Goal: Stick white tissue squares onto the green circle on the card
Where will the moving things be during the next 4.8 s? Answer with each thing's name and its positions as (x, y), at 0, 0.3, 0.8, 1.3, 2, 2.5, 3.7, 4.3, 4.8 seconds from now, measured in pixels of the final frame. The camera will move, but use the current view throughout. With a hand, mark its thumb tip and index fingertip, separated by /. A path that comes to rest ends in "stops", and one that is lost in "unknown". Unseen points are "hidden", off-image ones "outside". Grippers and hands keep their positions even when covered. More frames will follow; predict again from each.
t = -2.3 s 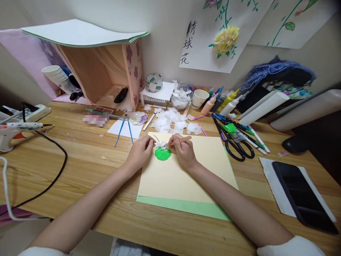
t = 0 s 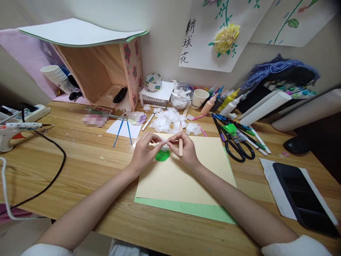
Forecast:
white tissue square: (165, 144) (165, 144) (166, 144) (166, 136) (167, 140) (168, 140) (167, 144) (166, 137) (167, 140)
left hand: (164, 143)/(161, 142) (165, 144)/(165, 145) (166, 145)/(167, 145) (147, 130)/(147, 130) (165, 145)/(169, 140) (166, 146)/(171, 140) (166, 145)/(167, 144) (150, 133)/(149, 130) (165, 145)/(169, 140)

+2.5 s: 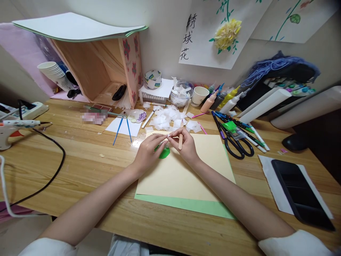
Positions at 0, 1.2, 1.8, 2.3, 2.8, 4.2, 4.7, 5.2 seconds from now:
wooden sculpting tool: (181, 136) (180, 137) (181, 135) (181, 135) (181, 135) (181, 137) (178, 141) (181, 150)
white tissue square: (168, 137) (167, 141) (166, 134) (167, 137) (168, 138) (165, 137) (161, 141) (157, 148)
left hand: (166, 143)/(171, 137) (166, 143)/(167, 142) (150, 131)/(149, 127) (165, 142)/(169, 138) (165, 142)/(169, 138) (148, 129)/(147, 128) (160, 137)/(157, 141) (159, 147)/(157, 147)
right hand: (168, 139)/(174, 136) (167, 141)/(174, 138) (168, 138)/(175, 136) (168, 139)/(174, 137) (168, 139)/(174, 136) (168, 140)/(175, 139) (167, 143)/(171, 142) (182, 144)/(173, 156)

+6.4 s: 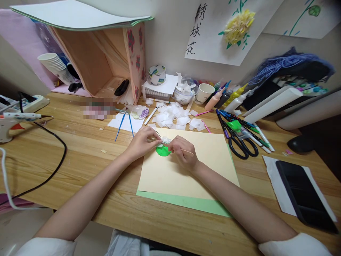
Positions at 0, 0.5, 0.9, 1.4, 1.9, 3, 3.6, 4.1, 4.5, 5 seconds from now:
wooden sculpting tool: (179, 149) (177, 147) (177, 147) (177, 144) (174, 131) (191, 143) (186, 150) (186, 148) (187, 144) (191, 151)
white tissue square: hidden hidden hidden hidden hidden (142, 125) (164, 143) (169, 157) (170, 154) (172, 148)
left hand: (162, 141)/(160, 141) (156, 131)/(157, 137) (155, 132)/(156, 138) (156, 132)/(156, 139) (155, 133)/(156, 138) (145, 125)/(144, 124) (164, 141)/(163, 143) (168, 158)/(169, 158) (170, 152)/(170, 153) (169, 145)/(170, 145)
right hand: (175, 145)/(170, 154) (174, 142)/(171, 152) (174, 142)/(171, 152) (174, 135)/(171, 149) (170, 120)/(169, 138) (192, 134)/(183, 147) (184, 142)/(179, 155) (184, 140)/(179, 153) (186, 136)/(179, 149) (190, 144)/(183, 157)

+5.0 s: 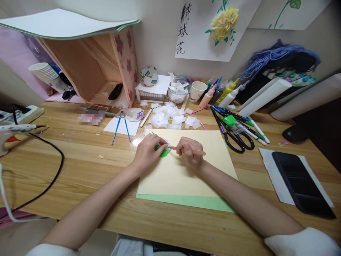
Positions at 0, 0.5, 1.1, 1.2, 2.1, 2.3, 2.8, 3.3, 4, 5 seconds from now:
wooden sculpting tool: (186, 150) (183, 148) (181, 145) (181, 145) (190, 135) (191, 134) (190, 136) (191, 138) stops
left hand: (166, 145)/(166, 146) (155, 135)/(157, 140) (152, 134)/(154, 142) (152, 134)/(155, 141) (150, 132)/(152, 138) (145, 129)/(145, 130) (147, 132)/(145, 131) (144, 126)/(143, 127) (146, 132)/(144, 134) (147, 132)/(147, 129)
right hand: (185, 143)/(179, 156) (181, 141)/(176, 154) (179, 138)/(175, 151) (178, 137)/(175, 151) (188, 125)/(182, 139) (193, 124)/(186, 138) (192, 127)/(184, 139) (194, 127)/(185, 142) (193, 129)/(183, 144) (192, 129)/(183, 144)

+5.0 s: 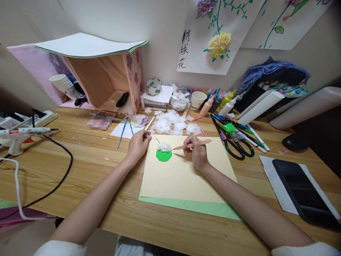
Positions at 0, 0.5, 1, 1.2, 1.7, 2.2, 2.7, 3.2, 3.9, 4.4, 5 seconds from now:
wooden sculpting tool: (192, 145) (190, 141) (192, 140) (190, 143) (201, 152) (192, 149) (188, 145) (174, 136) (191, 138) (188, 141) (191, 144)
white tissue square: hidden hidden (152, 135) (161, 138) (176, 155) (174, 153) (171, 151) hidden hidden hidden hidden
left hand: (151, 137)/(151, 134) (149, 136)/(149, 136) (149, 133)/(149, 135) (158, 138)/(157, 139) (175, 153)/(174, 153) (170, 149)/(170, 149) (152, 139)/(154, 138) (154, 140)/(156, 139) (150, 137)/(153, 136) (151, 135)/(149, 136) (145, 130)/(146, 132)
right hand: (193, 135)/(185, 148) (182, 137)/(179, 138) (186, 135)/(180, 139) (195, 132)/(187, 143) (202, 144)/(193, 159) (191, 141)/(185, 154) (186, 138)/(181, 150) (166, 131)/(171, 145) (191, 128)/(185, 141) (189, 132)/(183, 144) (191, 135)/(184, 148)

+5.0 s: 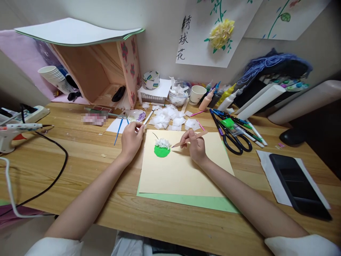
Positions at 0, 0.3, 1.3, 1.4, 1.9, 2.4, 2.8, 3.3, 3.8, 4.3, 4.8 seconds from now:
wooden sculpting tool: (190, 139) (189, 140) (186, 146) (184, 146) (182, 144) (167, 130) (190, 134) (190, 134) (190, 135) (189, 136) (186, 138)
white tissue square: (144, 127) (157, 134) (169, 149) (169, 148) (166, 148) hidden hidden hidden hidden hidden hidden
left hand: (143, 126)/(143, 127) (153, 133)/(154, 135) (166, 147)/(166, 149) (167, 147)/(166, 149) (152, 133)/(155, 137) (153, 134)/(154, 139) (151, 133)/(153, 136) (157, 126)/(155, 128) (150, 131)/(151, 133) (151, 134)/(150, 134) (147, 134)/(146, 136)
right hand: (190, 130)/(182, 143) (188, 131)/(181, 145) (183, 139)/(179, 151) (181, 140)/(178, 151) (179, 137)/(176, 149) (159, 125)/(164, 138) (189, 126)/(183, 137) (192, 126)/(185, 137) (192, 127)/(185, 136) (191, 127)/(183, 138) (187, 127)/(184, 137)

